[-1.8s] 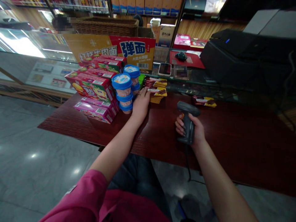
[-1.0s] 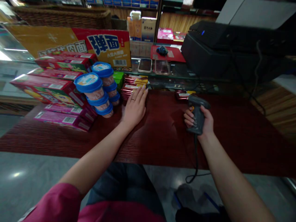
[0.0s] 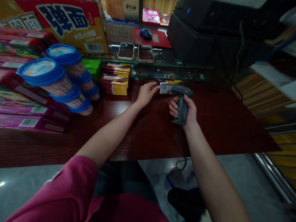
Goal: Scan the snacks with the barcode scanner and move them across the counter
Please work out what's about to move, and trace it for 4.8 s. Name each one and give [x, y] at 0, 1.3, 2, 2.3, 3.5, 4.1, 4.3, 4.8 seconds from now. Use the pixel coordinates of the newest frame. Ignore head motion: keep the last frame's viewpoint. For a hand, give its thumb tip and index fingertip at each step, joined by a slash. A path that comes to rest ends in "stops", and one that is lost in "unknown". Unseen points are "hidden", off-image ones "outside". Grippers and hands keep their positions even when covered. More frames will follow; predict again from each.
dark gray barcode scanner: [182, 102] [166, 115] [163, 115] [162, 114] [191, 99] [160, 115] [149, 116] [147, 119]
brown and yellow snack packet: [169, 87] [140, 83] [118, 80] [117, 79] [114, 78] stops
brown and yellow snack packet: hidden [170, 84] [170, 84] [170, 84] [176, 84] [136, 104] [132, 105] [132, 103]
left hand: [160, 87]/[161, 88] [127, 92]/[133, 84] [116, 94]/[121, 80] [116, 95]/[117, 79] [167, 87]/[169, 84] [126, 97]/[129, 99] [124, 98]/[127, 99] [121, 97]/[125, 97]
right hand: [183, 93]/[177, 100] [162, 107]/[159, 112] [161, 108]/[158, 113] [160, 107]/[157, 112] [195, 88]/[186, 96] [157, 107]/[154, 113] [144, 107]/[144, 114] [140, 114]/[140, 120]

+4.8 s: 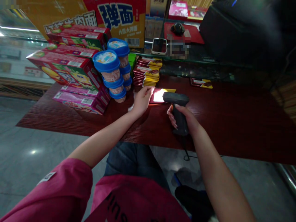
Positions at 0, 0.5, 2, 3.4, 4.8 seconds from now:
dark gray barcode scanner: [179, 111] [188, 109] [233, 98] [202, 109] [199, 113]
brown and yellow snack packet: [161, 96] [161, 94] [147, 69] stops
brown and yellow snack packet: [202, 83] [202, 83] [202, 83] [176, 96] [173, 97]
left hand: [151, 89]/[155, 89] [151, 95]/[154, 92] [176, 94]/[187, 80] [166, 98]/[169, 95] [165, 98]/[171, 93]
right hand: [174, 105]/[171, 111] [186, 101]/[179, 108] [240, 90]/[231, 94] [203, 103]/[195, 107] [197, 106]/[192, 111]

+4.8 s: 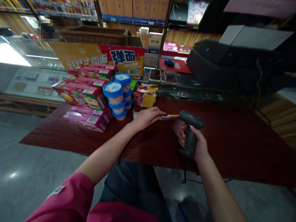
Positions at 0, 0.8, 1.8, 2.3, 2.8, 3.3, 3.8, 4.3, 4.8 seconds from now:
dark gray barcode scanner: [191, 132] [196, 131] [191, 132] [186, 134] [162, 135] [170, 136] [171, 138] [172, 139] [198, 137]
brown and yellow snack packet: [168, 117] [150, 91] [147, 91] stops
snack cup with blue lid: [114, 93] [114, 93] [114, 93] [114, 93] [115, 92] [138, 105] [150, 116] [151, 117] [170, 125]
left hand: [161, 117]/[166, 113] [141, 98]/[146, 92] [146, 103]/[148, 91] [131, 111]/[137, 98] [117, 103]/[117, 85] [139, 114]/[135, 93] [149, 114]/[151, 112] [152, 116]/[153, 112] [169, 129]/[170, 119]
right hand: [188, 126]/[185, 130] [195, 125]/[188, 129] [189, 126]/[184, 129] [184, 129]/[179, 130] [160, 128]/[156, 133] [168, 127]/[163, 132] [170, 133]/[164, 136] [169, 133]/[165, 136] [197, 129]/[189, 132]

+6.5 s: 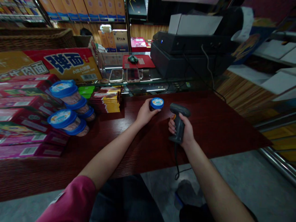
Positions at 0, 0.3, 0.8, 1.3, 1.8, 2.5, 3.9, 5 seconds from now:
dark gray barcode scanner: [179, 121] [183, 120] [187, 119] [184, 119] [142, 137] [112, 147] [116, 152] [193, 128]
snack cup with blue lid: [157, 105] [166, 96] [176, 91] stops
snack cup with blue lid: [65, 121] [65, 121] [65, 121] [65, 121] [65, 121] [68, 120] [99, 129] [172, 110]
left hand: [159, 110]/[154, 99] [168, 102]/[164, 93] [177, 95]/[173, 91] [170, 104]/[168, 96] [103, 135]/[105, 126] [73, 127]/[68, 120] [98, 130]/[96, 122] [169, 116]/[174, 107]
right hand: [177, 113]/[173, 117] [183, 111]/[177, 116] [187, 110]/[181, 114] [185, 111]/[180, 116] [138, 129]/[136, 135] [105, 141]/[108, 145] [109, 146]/[112, 151] [193, 119]/[188, 125]

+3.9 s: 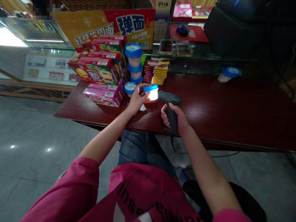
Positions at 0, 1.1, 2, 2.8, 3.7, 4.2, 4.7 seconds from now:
dark gray barcode scanner: [171, 110] [248, 110] [249, 109] [248, 108] [199, 92] [190, 88] [189, 91]
snack cup with blue lid: [151, 93] [219, 92] [241, 62] [244, 63] [242, 65] stops
snack cup with blue lid: [131, 89] [131, 89] [131, 89] [131, 89] [131, 89] [136, 89] [158, 89]
left hand: [150, 93]/[148, 86] [214, 97]/[224, 89] [240, 68]/[244, 58] [240, 68]/[248, 57] [156, 89]/[157, 79] [141, 94]/[142, 85] [156, 84]/[156, 83]
right hand: [168, 103]/[164, 110] [252, 100]/[242, 107] [252, 101]/[236, 106] [251, 100]/[236, 105] [203, 83]/[197, 88] [192, 77]/[187, 84] [189, 80]/[183, 90]

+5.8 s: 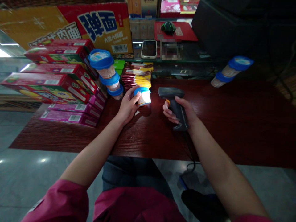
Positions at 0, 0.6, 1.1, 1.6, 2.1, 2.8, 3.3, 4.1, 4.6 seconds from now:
dark gray barcode scanner: [175, 107] [219, 112] [263, 108] [268, 108] [267, 110] [215, 116] [167, 106] [175, 105] [173, 107]
snack cup with blue lid: [143, 96] [170, 105] [230, 94] [265, 44] [260, 51] [254, 51] stops
snack cup with blue lid: [103, 64] [103, 64] [103, 64] [103, 64] [103, 64] [103, 64] [106, 62] [149, 92] [147, 91]
left hand: [141, 92]/[140, 87] [173, 107]/[172, 100] [222, 97]/[237, 89] [252, 51]/[277, 35] [244, 59]/[269, 37] [119, 96]/[102, 83] [122, 71]/[105, 50] [145, 92]/[143, 83] [146, 92]/[141, 84]
right hand: [175, 97]/[168, 107] [224, 102]/[210, 109] [274, 99]/[259, 104] [284, 99]/[265, 104] [283, 100]/[265, 104] [221, 105]/[210, 113] [166, 95]/[163, 102] [179, 96]/[172, 105] [175, 99]/[169, 109]

